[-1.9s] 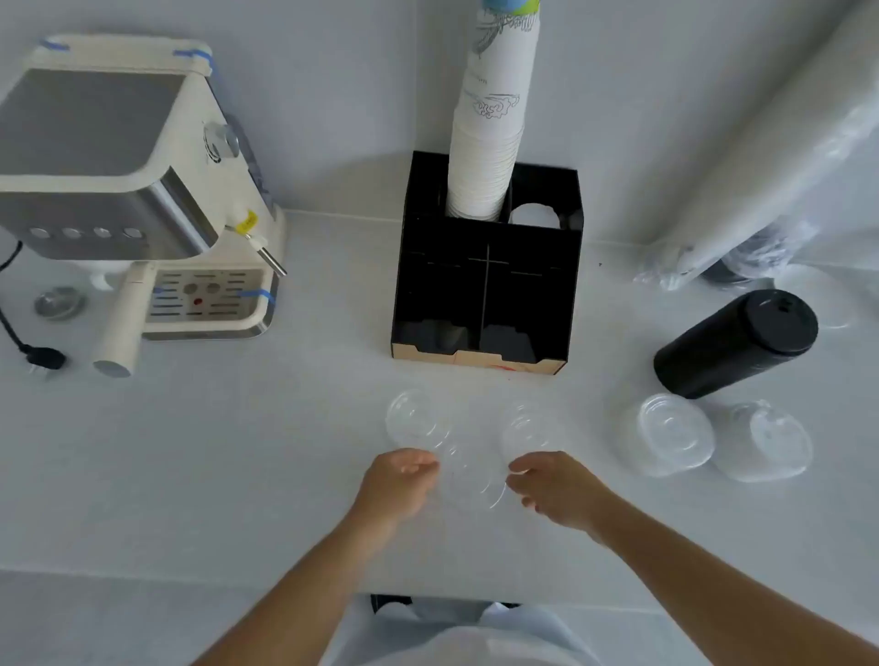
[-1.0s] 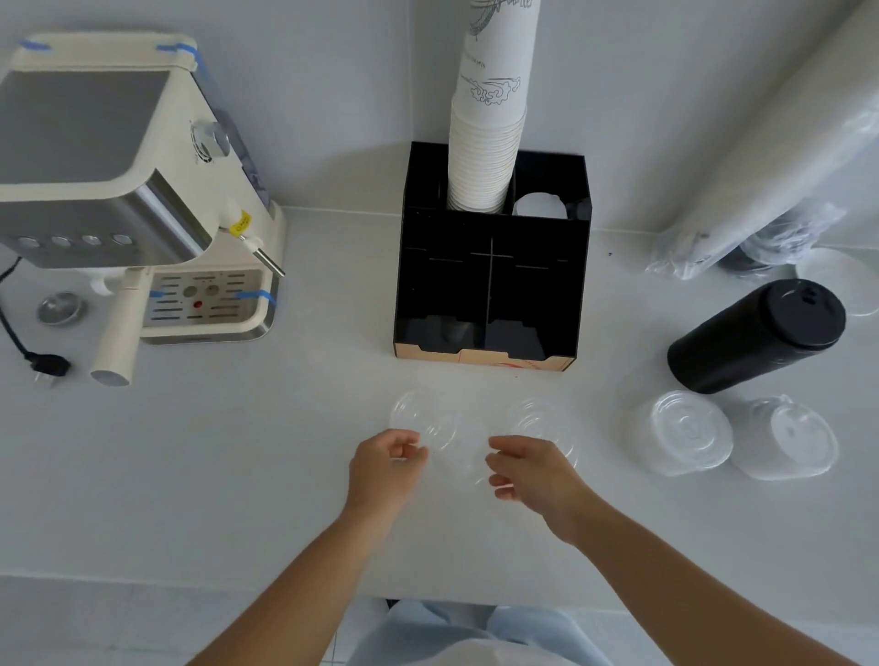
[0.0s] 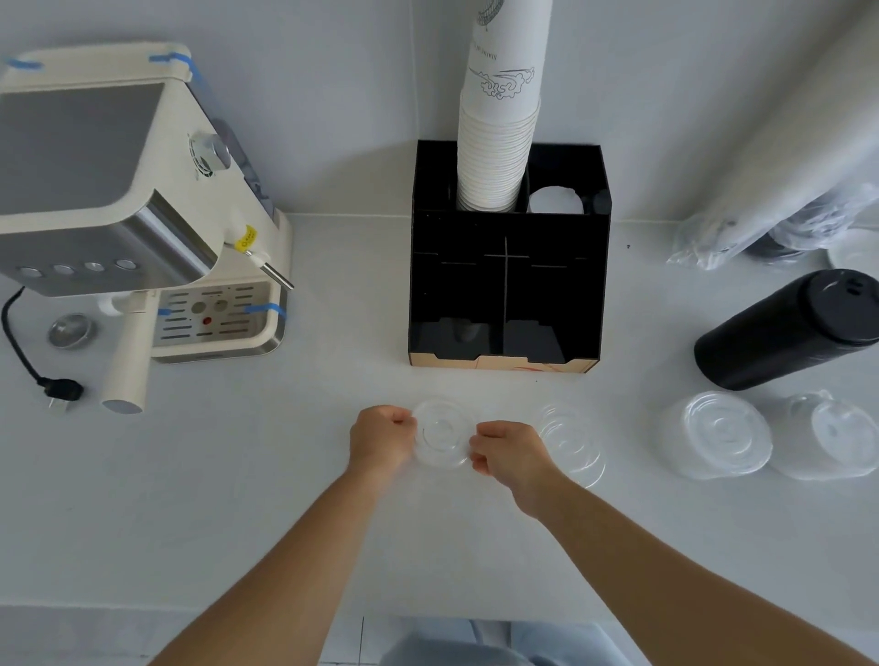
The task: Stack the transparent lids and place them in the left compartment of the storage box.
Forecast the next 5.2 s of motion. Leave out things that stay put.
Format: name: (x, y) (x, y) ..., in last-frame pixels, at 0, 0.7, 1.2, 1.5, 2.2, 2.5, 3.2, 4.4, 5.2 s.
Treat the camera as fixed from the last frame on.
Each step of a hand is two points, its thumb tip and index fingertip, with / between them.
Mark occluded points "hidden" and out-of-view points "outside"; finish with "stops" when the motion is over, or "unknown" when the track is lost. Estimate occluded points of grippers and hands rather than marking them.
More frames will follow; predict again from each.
clear plastic lid: (442, 434) (503, 429) (566, 432) (564, 431) (567, 454) (561, 453) (562, 457) (533, 375) (452, 312)
clear plastic lid: (442, 434) (506, 430) (571, 433) (570, 431) hidden hidden hidden hidden hidden
left hand: (405, 426)/(418, 432) (469, 415)/(473, 406) (539, 417)/(539, 414) (538, 414)/(550, 412) (544, 439)/(544, 437) (539, 441)/(540, 447) (537, 455)/(546, 458) (501, 381)/(502, 366) (434, 342)/(435, 358)
right hand: (479, 454)/(484, 452) (536, 437)/(541, 421) (595, 442)/(602, 425) (595, 453)/(591, 449) (597, 469)/(595, 449) (593, 469)/(588, 455) (593, 468)/(587, 461) (574, 373)/(571, 353) (480, 279)/(458, 283)

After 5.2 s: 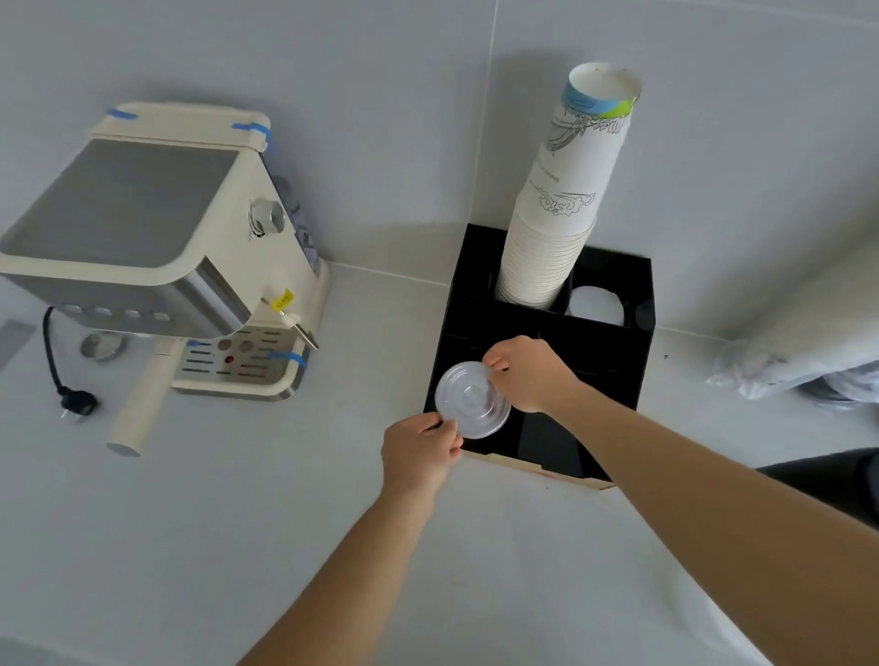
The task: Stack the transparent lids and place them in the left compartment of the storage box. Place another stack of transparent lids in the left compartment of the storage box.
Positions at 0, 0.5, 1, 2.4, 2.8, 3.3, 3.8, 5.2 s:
stack of clear plastic lids: (749, 610) (749, 610) (749, 610) (749, 610) (749, 610) (754, 611) (732, 598) (577, 521)
left hand: (448, 432)/(446, 449) (457, 421)/(454, 422) (457, 370)/(455, 392) (529, 480)/(553, 494) (634, 537)/(653, 555) (746, 595)/(712, 575) (741, 600)/(741, 583) (559, 547)/(549, 510)
right hand: (507, 374)/(485, 371) (495, 382)/(482, 377) (498, 387)/(493, 386) (803, 526)/(759, 516) outside (821, 648)/(804, 629) (773, 631)/(752, 608) (619, 539)/(609, 508)

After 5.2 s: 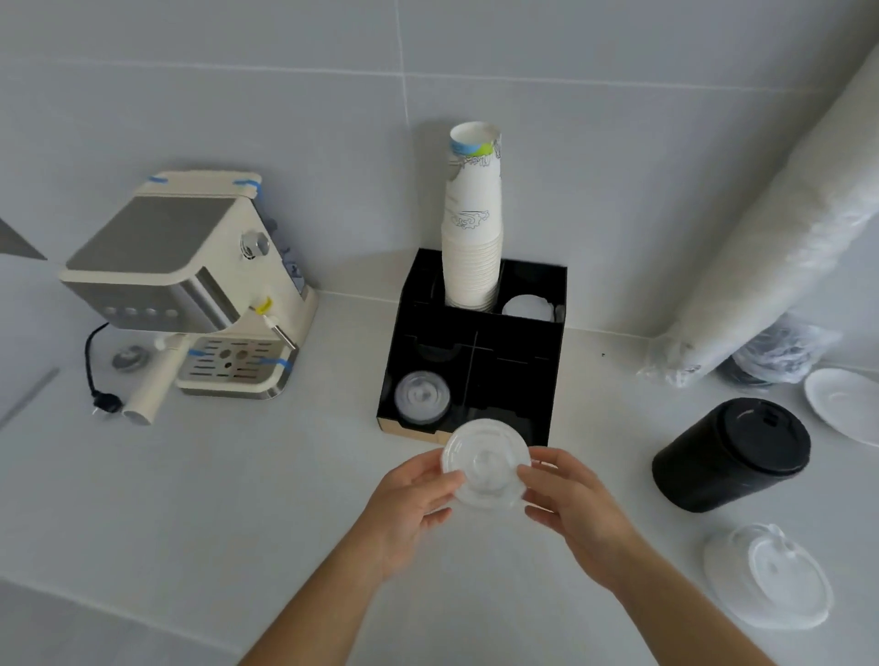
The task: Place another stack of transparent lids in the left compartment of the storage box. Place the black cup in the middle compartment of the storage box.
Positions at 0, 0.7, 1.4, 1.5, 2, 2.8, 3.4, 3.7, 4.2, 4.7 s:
stack of clear plastic lids: (486, 463) (417, 383) stops
left hand: (464, 476)/(463, 454) (401, 393)/(395, 385) (407, 390)/(406, 389) (407, 395)/(413, 396) (409, 388)/(405, 383) (407, 382)/(410, 368) (436, 410)/(447, 402) (517, 429)/(530, 424) (657, 457)/(663, 455) (740, 425)/(694, 418)
right hand: (515, 471)/(517, 456) (428, 369)/(426, 364) (433, 363)/(426, 366) (426, 371)/(419, 367) (436, 368)/(439, 348) (444, 365)/(447, 346) (577, 400)/(565, 388) (717, 462)/(709, 439) outside/(862, 485) (780, 430)/(767, 412)

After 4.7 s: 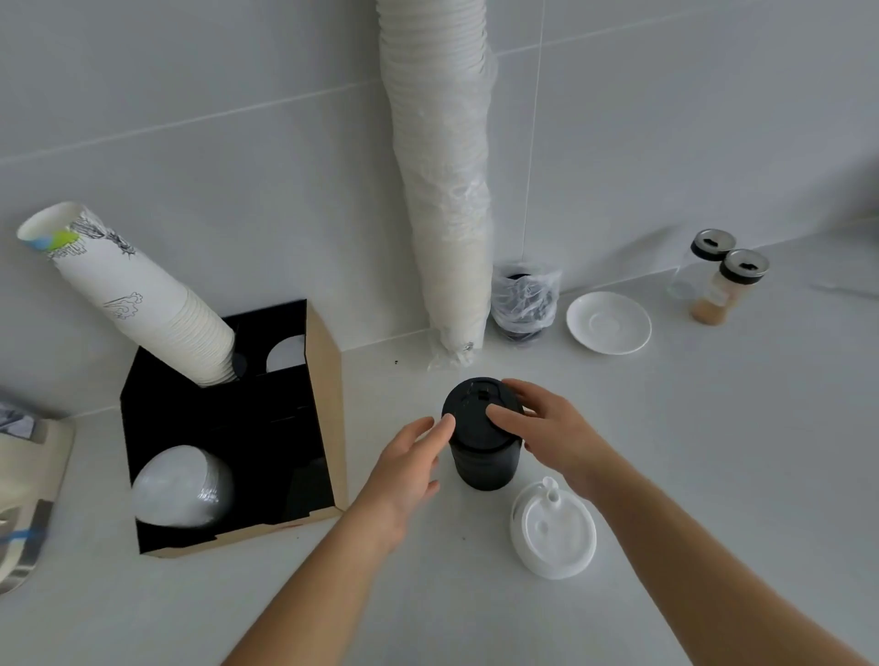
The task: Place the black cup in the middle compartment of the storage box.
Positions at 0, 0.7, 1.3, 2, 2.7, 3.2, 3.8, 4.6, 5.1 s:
black cup-shaped stack of lids: (483, 431) (493, 428) (502, 423) (461, 426) (308, 470) (251, 453) (275, 444) (255, 457) (252, 454)
left hand: (451, 417)/(438, 415) (449, 425)/(450, 437) (453, 444)/(469, 456) (403, 466)/(417, 468) (228, 537)/(263, 526) (190, 511)/(230, 506) (224, 480)/(255, 488) (221, 450)/(240, 442) (215, 445)/(232, 438)
right hand: (486, 406)/(489, 384) (504, 402)/(495, 386) (524, 395)/(508, 381) (479, 402)/(456, 386) (284, 455)/(264, 438) (208, 435)/(200, 421) (240, 420)/(237, 411) (246, 433)/(233, 429) (248, 436)/(238, 424)

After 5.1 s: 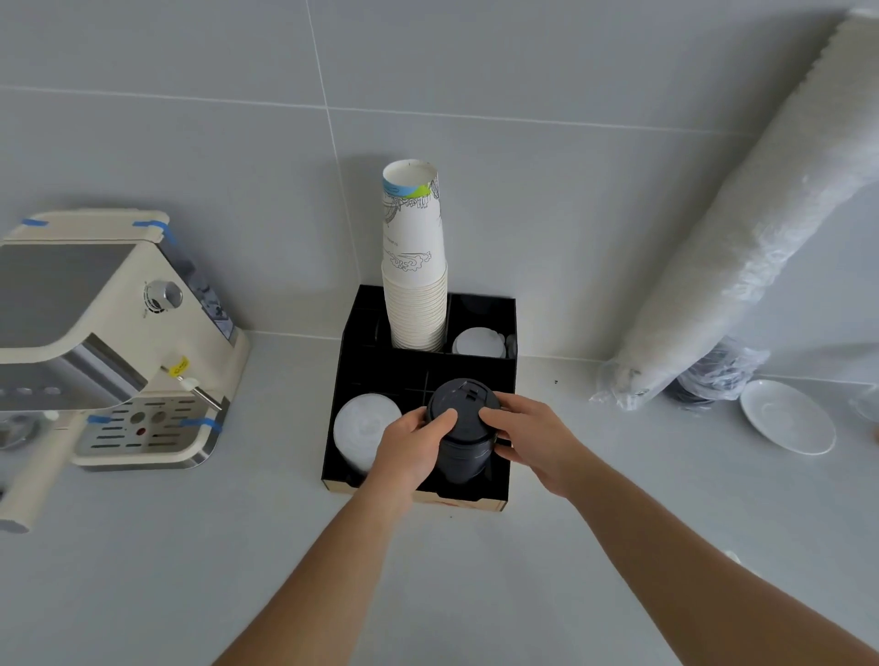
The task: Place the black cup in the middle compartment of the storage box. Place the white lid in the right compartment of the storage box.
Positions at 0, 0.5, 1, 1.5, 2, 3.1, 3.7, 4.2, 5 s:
stack of white sip lids: (692, 605) (692, 605) (692, 605) (692, 605) (692, 605) (692, 604) (710, 554) (655, 482) (516, 329)
left hand: (453, 411)/(451, 407) (432, 428)/(421, 433) (461, 456)/(477, 453) (612, 506)/(620, 511) (693, 577)/(687, 578) (737, 613)/(733, 597) (772, 582)/(754, 554) (700, 513)/(669, 477) (507, 341)/(481, 337)
right hand: (481, 412)/(470, 398) (509, 415)/(510, 398) (682, 469)/(662, 450) outside/(850, 554) (815, 616)/(800, 598) (773, 619)/(760, 597) (821, 594)/(779, 558) (731, 509)/(720, 484) (557, 326)/(556, 319)

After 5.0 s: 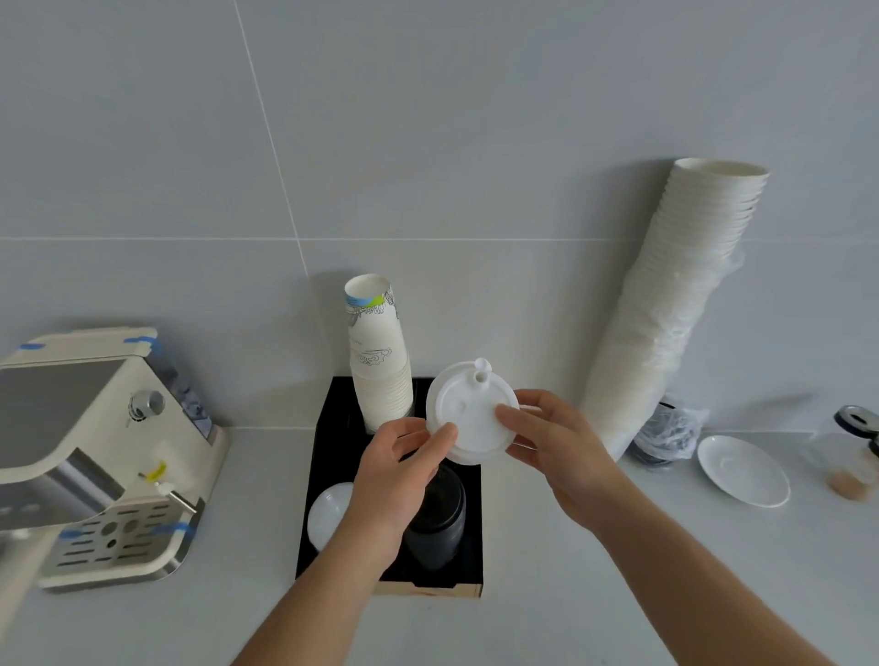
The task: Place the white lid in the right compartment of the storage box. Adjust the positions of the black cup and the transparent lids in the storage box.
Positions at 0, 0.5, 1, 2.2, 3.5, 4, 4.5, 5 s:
stack of white sip lids: (471, 411) (454, 386) (451, 392) (448, 398) (448, 400) stops
left hand: (453, 427)/(435, 423) (434, 379)/(434, 386) (435, 384)/(443, 396) (437, 397)/(437, 393) (440, 410)/(437, 390) (446, 422)/(440, 408) (430, 417)/(438, 414) (403, 437)/(406, 426)
right hand: (497, 409)/(498, 402) (478, 374)/(478, 375) (472, 383)/(474, 378) (468, 387)/(471, 383) (461, 393)/(474, 399) (464, 411)/(467, 400) (466, 414)/(464, 409) (479, 434)/(476, 423)

